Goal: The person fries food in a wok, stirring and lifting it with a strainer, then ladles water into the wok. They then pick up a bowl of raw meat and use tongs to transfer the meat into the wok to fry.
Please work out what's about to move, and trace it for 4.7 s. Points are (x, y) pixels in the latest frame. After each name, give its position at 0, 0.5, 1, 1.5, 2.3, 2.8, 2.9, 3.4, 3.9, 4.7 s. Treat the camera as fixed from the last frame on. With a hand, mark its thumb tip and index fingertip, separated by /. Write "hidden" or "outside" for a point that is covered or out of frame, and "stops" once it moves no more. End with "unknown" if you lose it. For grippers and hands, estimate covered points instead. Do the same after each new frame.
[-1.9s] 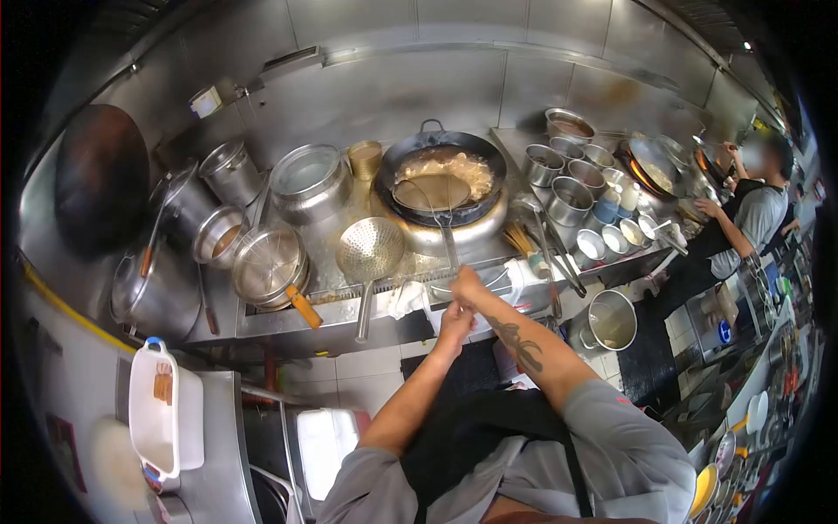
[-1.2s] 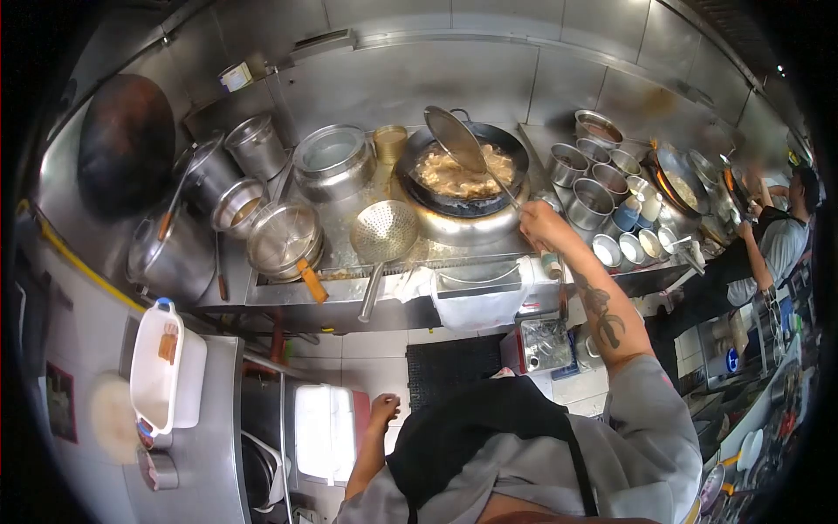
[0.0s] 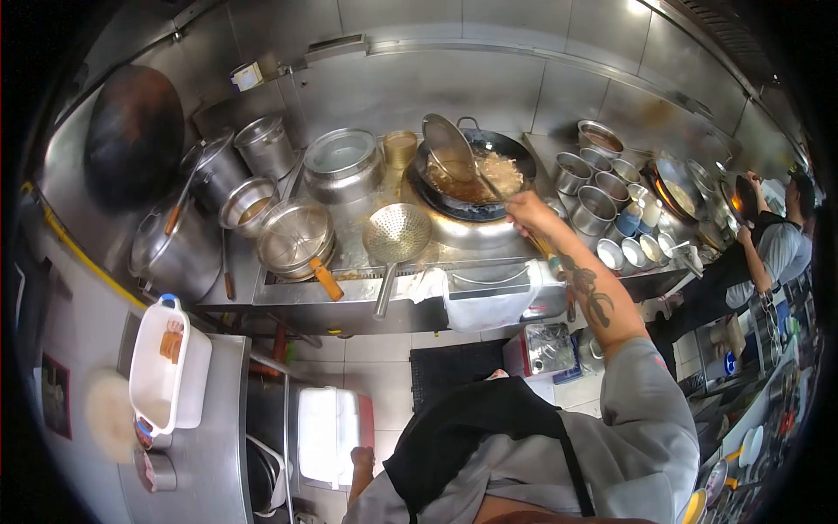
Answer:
long-handled fine mesh strainer: (465, 162) (466, 165) (493, 158) (510, 176) (483, 179) (479, 173) (478, 174) (472, 174) (494, 176) (487, 178)
left hand: (371, 448)/(372, 453) (371, 464)/(373, 469) (374, 467)/(371, 470) (374, 455)/(375, 460) (380, 467)/(378, 472) (381, 466)/(385, 472) (381, 468)/(383, 475) (383, 472)/(382, 478) (381, 465)/(378, 465) (386, 483)/(379, 476)
right hand: (508, 205)/(509, 216) (492, 205)/(491, 213) (523, 197)/(523, 206) (543, 208)/(541, 213) (512, 204)/(510, 206) (507, 204)/(503, 205) (503, 202)/(499, 203) (493, 202)/(490, 204) (524, 204)/(520, 208) (518, 204)/(516, 208)

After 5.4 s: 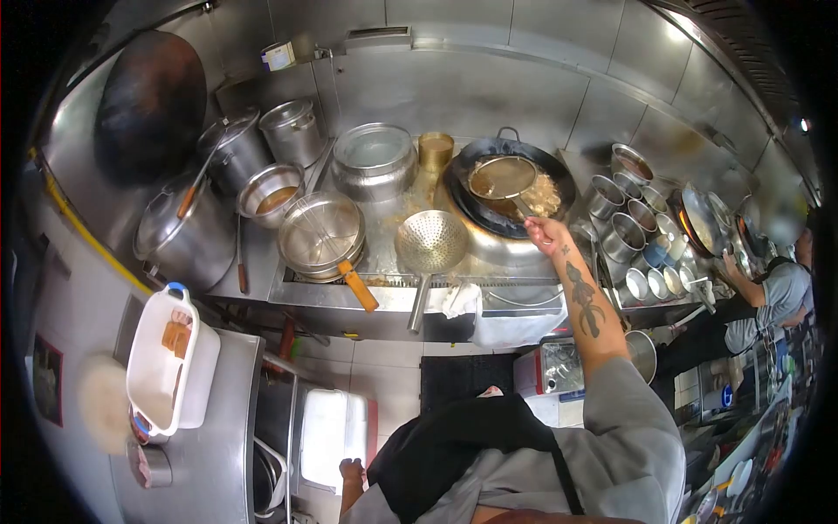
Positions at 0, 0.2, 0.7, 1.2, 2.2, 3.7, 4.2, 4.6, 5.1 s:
long-handled fine mesh strainer: (512, 190) (507, 187) (495, 172) (419, 160) (575, 183) (544, 173) (525, 175) (574, 172) (553, 199)
left hand: (359, 464)/(354, 457) (355, 460)/(352, 459) (354, 466)/(351, 465) (362, 490)/(358, 484) (369, 454)/(367, 453) (375, 465)/(372, 464) (374, 459)/(376, 463) (381, 474)/(376, 470) (383, 477)/(379, 475)
right hand: (531, 217)/(529, 219) (521, 213)/(518, 215) (509, 200)/(505, 202) (437, 195)/(436, 202) (591, 224)/(586, 226) (564, 214)/(562, 222) (552, 215)/(551, 224) (595, 212)/(591, 220) (572, 224)/(569, 228)

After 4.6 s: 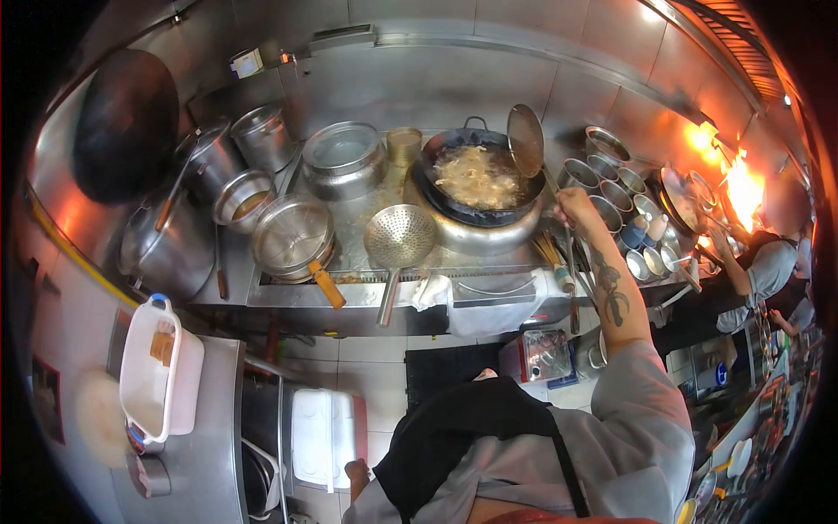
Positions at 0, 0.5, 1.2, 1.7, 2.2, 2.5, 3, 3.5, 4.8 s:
long-handled fine mesh strainer: (534, 156) (517, 185) (520, 168) (501, 149) (493, 160) (535, 156) (516, 196) (519, 171) (546, 157)
left hand: (369, 470)/(363, 466) (370, 473)/(366, 471) (369, 470)/(363, 470) (364, 462)/(368, 465) (358, 451)/(361, 456) (363, 460)/(363, 462) (363, 458)/(362, 457) (364, 455)/(362, 456) (359, 444)/(359, 447)
right hand: (559, 195)/(555, 204) (538, 209)/(536, 213) (541, 200)/(537, 205) (528, 187)/(525, 196) (521, 203)/(522, 214) (558, 196)/(555, 203) (546, 224)/(541, 226) (542, 208)/(543, 217) (562, 200)/(559, 207)

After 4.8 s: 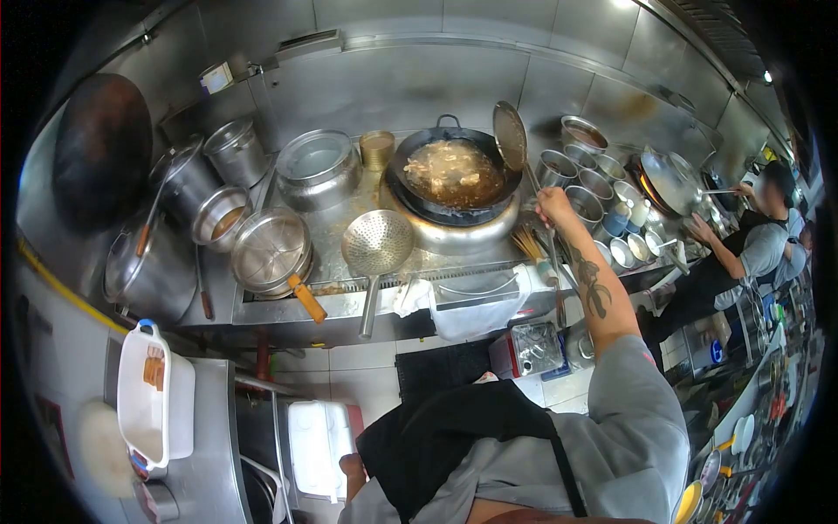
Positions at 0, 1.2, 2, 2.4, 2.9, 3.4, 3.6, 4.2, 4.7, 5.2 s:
long-handled fine mesh strainer: (519, 152) (526, 168) (508, 173) (511, 181) (473, 184) (454, 174) (453, 172) (457, 177) (475, 179) (501, 192)
left hand: (356, 453)/(357, 456) (360, 456)/(358, 457) (365, 467)/(364, 468) (365, 468)/(365, 471) (364, 469)/(365, 473) (372, 486)/(371, 488) (370, 484)/(370, 485) (367, 476)/(370, 477) stops
right hand: (539, 195)/(536, 201) (551, 207)/(549, 211) (532, 208)/(534, 216) (541, 207)/(536, 211) (507, 205)/(504, 207) (484, 193)/(481, 195) (481, 195)/(479, 196) (487, 201)/(486, 204) (515, 212)/(510, 215) (541, 221)/(536, 224)

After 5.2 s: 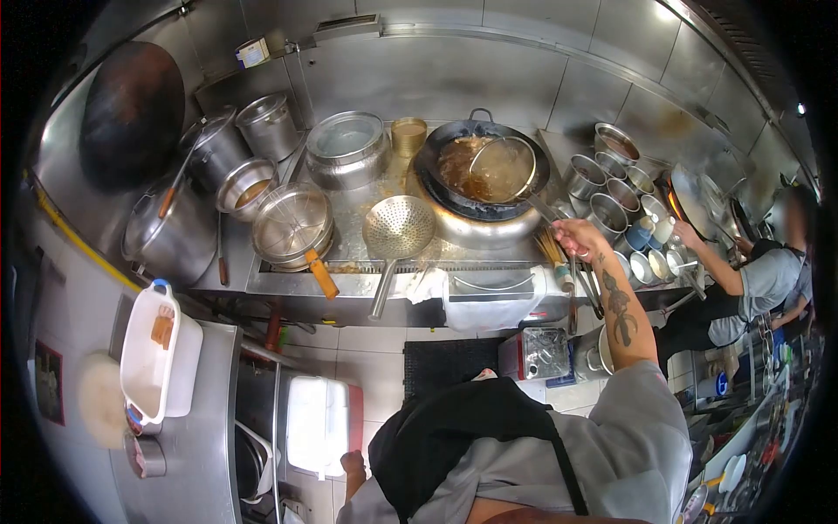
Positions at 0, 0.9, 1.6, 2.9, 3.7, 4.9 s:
long-handled fine mesh strainer: (516, 183) (466, 151) (413, 132) (508, 170) stops
left hand: (358, 455)/(358, 459) (346, 456)/(349, 463) (314, 393)/(317, 402) (632, 410)/(615, 387) (577, 428)/(572, 404) (426, 397)/(420, 398)
right hand: (562, 224)/(557, 226) (489, 186)/(486, 187) (432, 181)/(435, 183) (543, 220)/(545, 217) (523, 388)/(525, 379) (539, 462)/(541, 466)

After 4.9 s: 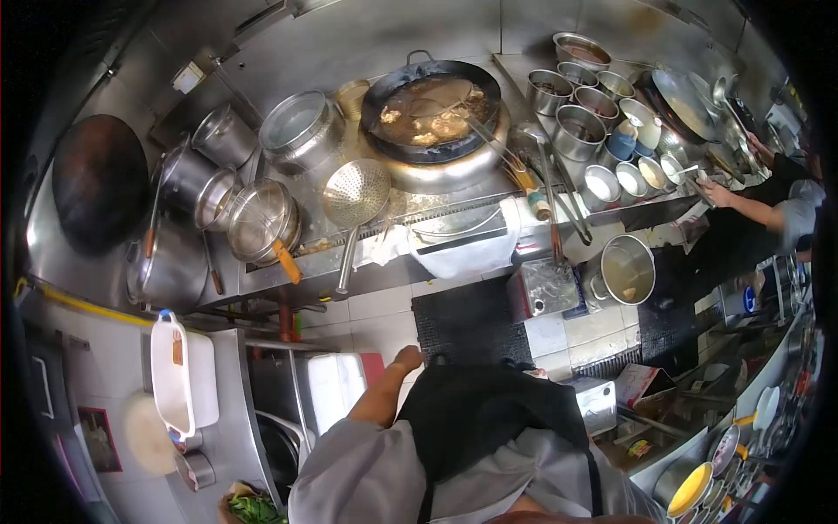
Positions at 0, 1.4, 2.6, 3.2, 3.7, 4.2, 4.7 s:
long steel ladle: (547, 181) (462, 48) (243, 64) (304, 112) (296, 114) (334, 97) (323, 92)
steel swivel faucet: (217, 63) (217, 63) (200, 65) (191, 74) stops
left hand: (421, 356)/(417, 357) (353, 380)/(357, 384) (377, 425)/(376, 429) (375, 428)/(373, 432) (374, 432)/(372, 433) (373, 430)/(371, 430) (361, 417)/(366, 421)
right hand: (554, 408)/(558, 411) (461, 174)/(463, 163) (250, 103)/(251, 106) (302, 141)/(306, 145) (290, 108)/(292, 107) (317, 102)/(320, 103) (314, 113)/(316, 115)

